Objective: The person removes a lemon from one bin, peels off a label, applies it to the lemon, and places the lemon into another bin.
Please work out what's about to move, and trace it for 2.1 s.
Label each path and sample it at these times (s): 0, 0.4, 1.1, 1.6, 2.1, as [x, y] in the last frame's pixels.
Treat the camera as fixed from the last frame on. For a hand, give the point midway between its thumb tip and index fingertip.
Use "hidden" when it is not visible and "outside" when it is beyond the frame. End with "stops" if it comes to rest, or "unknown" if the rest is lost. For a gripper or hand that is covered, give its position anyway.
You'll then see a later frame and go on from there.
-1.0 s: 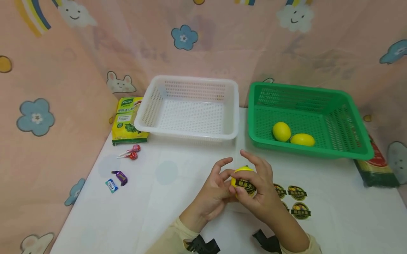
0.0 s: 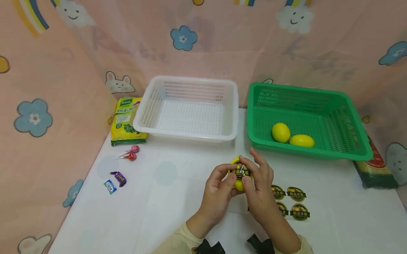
yellow lemon: [240, 174] [240, 171] [238, 161] [272, 120] hidden
black and gold fruit label: [240, 171] [242, 169] [240, 160] [277, 117] hidden
left hand: [241, 169] [243, 167] [244, 160] [284, 118] unknown
right hand: [248, 166] [263, 159] [327, 146] [325, 150] unknown

